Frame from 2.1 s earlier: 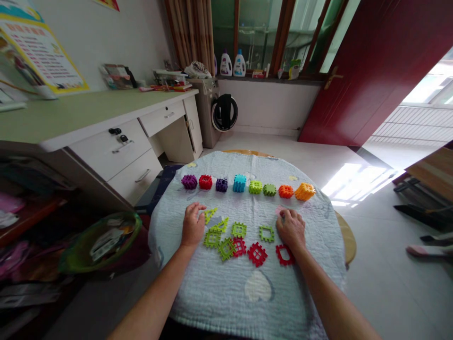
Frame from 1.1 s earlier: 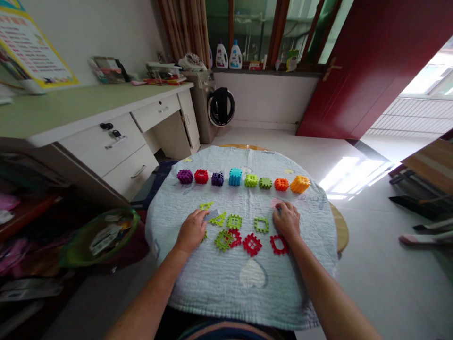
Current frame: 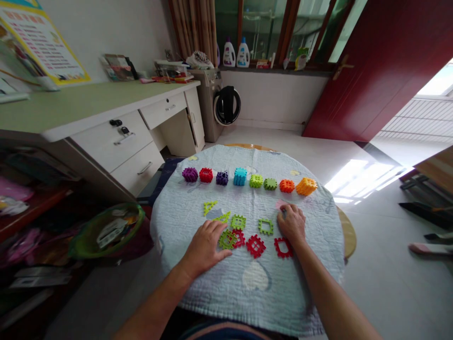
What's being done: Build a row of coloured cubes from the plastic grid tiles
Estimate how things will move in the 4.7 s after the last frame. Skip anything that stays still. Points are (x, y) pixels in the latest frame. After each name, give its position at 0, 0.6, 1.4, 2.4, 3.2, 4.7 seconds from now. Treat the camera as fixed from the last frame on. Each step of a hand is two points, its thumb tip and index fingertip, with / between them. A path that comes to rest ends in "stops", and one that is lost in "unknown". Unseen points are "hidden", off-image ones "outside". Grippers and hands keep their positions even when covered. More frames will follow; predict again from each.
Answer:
green grid tile: (206, 234) (210, 237) (205, 237) (254, 210) (254, 209) (268, 183)
green lattice tile: (227, 241) (218, 227) (208, 234) (254, 207) (254, 206) (269, 180)
left hand: (228, 251)/(228, 228) (216, 224)/(222, 216) (208, 244)/(208, 227) (255, 216)/(251, 204) (198, 199)/(195, 194) (199, 202)/(198, 198)

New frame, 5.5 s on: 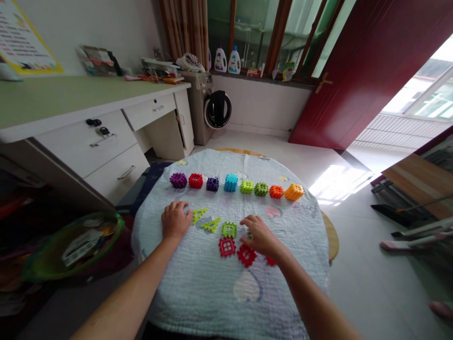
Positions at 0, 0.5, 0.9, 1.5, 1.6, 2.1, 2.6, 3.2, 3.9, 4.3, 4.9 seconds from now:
green window tile: (229, 230) (229, 229) (239, 222) (241, 223) (241, 223) (241, 223) (241, 223) (241, 223) (241, 223) (245, 223) (250, 203)
green square frame tile: hidden hidden hidden (256, 234) (256, 235) (254, 231) (242, 222) (242, 222) (242, 222) (245, 222) (249, 201)
left hand: (188, 210)/(187, 206) (188, 211)/(187, 206) (188, 211)/(187, 206) (188, 211)/(187, 206) (188, 211)/(187, 206) (188, 210)/(187, 206) (188, 211)/(187, 206) (189, 209)/(187, 205) (241, 233)/(244, 215) (242, 231)/(244, 219) (249, 209)/(250, 197)
right hand: (245, 241)/(239, 227) (236, 237)/(229, 232) (245, 220)/(241, 214) (260, 246)/(256, 229) (260, 244)/(256, 229) (260, 239)/(258, 238) (246, 229)/(239, 216) (250, 225)/(251, 206) (257, 219)/(259, 208) stops

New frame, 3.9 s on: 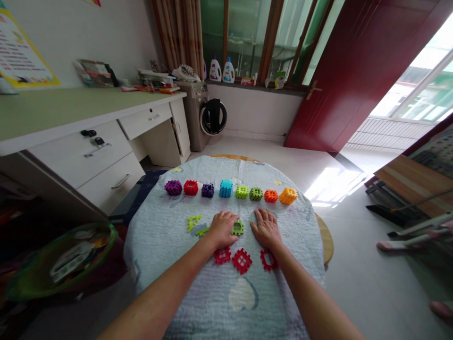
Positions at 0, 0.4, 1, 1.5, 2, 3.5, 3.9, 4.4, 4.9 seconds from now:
green window tile: (238, 230) (240, 228) (245, 207) (261, 191) hidden hidden hidden hidden hidden
green square frame tile: (238, 228) (240, 227) (244, 206) (260, 190) stops
red window tile: (222, 255) (222, 255) (222, 255) (222, 255) (222, 255) (222, 255) (222, 255) (216, 255) (230, 245)
red window tile: (241, 261) (241, 261) (241, 261) (241, 261) (241, 261) (239, 261) (242, 245) (247, 242) (247, 242)
left hand: (236, 238)/(239, 220) (237, 236)/(239, 224) (244, 213)/(244, 202) (259, 196)/(260, 188) (261, 197)/(261, 178) (187, 220)/(185, 216) stops
right hand: (252, 223)/(254, 212) (252, 223)/(255, 212) (252, 223)/(255, 211) (251, 223)/(254, 211) (251, 223)/(254, 211) (237, 270)/(238, 252) (244, 242)/(240, 244) (216, 260)/(217, 256) (245, 244)/(242, 230)

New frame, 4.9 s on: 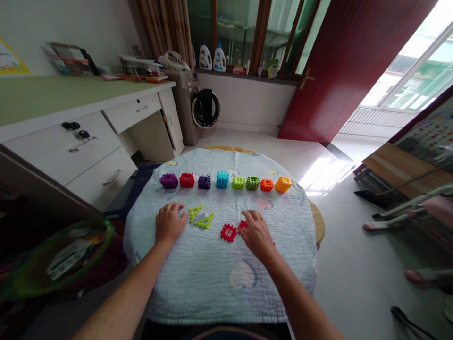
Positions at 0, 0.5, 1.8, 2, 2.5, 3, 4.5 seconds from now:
red window tile: (228, 232) (228, 232) (228, 232) (228, 232) (227, 235) (227, 234) (184, 178)
red window tile: (243, 228) (243, 228) (245, 230) (245, 229) (228, 232) (226, 232) (182, 175)
red square frame tile: (265, 239) (263, 236) (246, 227) (245, 227) (229, 230) (227, 230) (183, 174)
right hand: (243, 230)/(240, 218) (266, 243)/(263, 244) (245, 235)/(246, 228) (244, 235)/(246, 228) (226, 238)/(231, 229) (228, 238)/(230, 231) (182, 182)/(187, 173)

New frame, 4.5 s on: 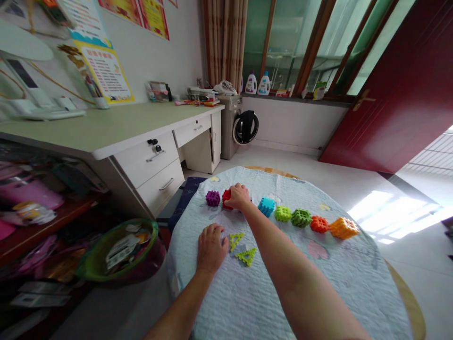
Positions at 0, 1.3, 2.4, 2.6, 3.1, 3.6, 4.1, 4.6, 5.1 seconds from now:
lime triangle tile: (247, 257) (248, 257) (246, 252) (238, 241) (234, 240) (236, 248) (288, 209) (282, 209) (283, 210)
lime triangle tile: (235, 240) (235, 240) (235, 240) (235, 240) (233, 243) (235, 251) (286, 211) (281, 211) hidden
right hand: (225, 202)/(231, 193) (250, 264)/(251, 259) (253, 251)/(243, 247) (246, 241)/(234, 239) (242, 239)/(229, 229) (242, 253)/(236, 243) (295, 216)/(289, 205) (284, 214)/(286, 210) (299, 213)/(299, 206)

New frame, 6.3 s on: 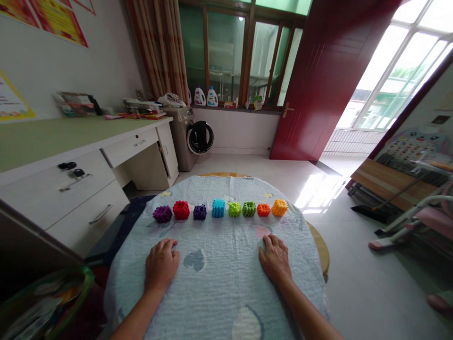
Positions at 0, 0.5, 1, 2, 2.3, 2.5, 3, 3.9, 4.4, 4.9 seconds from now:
stack of purple tiles: (162, 213) (162, 213) (162, 213) (162, 213) (162, 213) (162, 213) (166, 214) (218, 224) (217, 230) (217, 233)
left hand: (173, 250)/(177, 244) (173, 250)/(176, 244) (173, 250)/(177, 244) (174, 251)/(177, 244) (174, 252)/(177, 245) (169, 237)/(164, 224) (163, 225)/(171, 210) (224, 228)/(218, 217) (213, 225)/(206, 216) (213, 224)/(206, 206)
right hand: (263, 248)/(263, 238) (263, 248)/(263, 239) (263, 249)/(264, 239) (264, 249)/(264, 239) (264, 249)/(264, 239) (264, 249)/(264, 239) (264, 250)/(264, 240) (264, 249)/(264, 239) (264, 249)/(263, 239) (237, 220)/(236, 199)

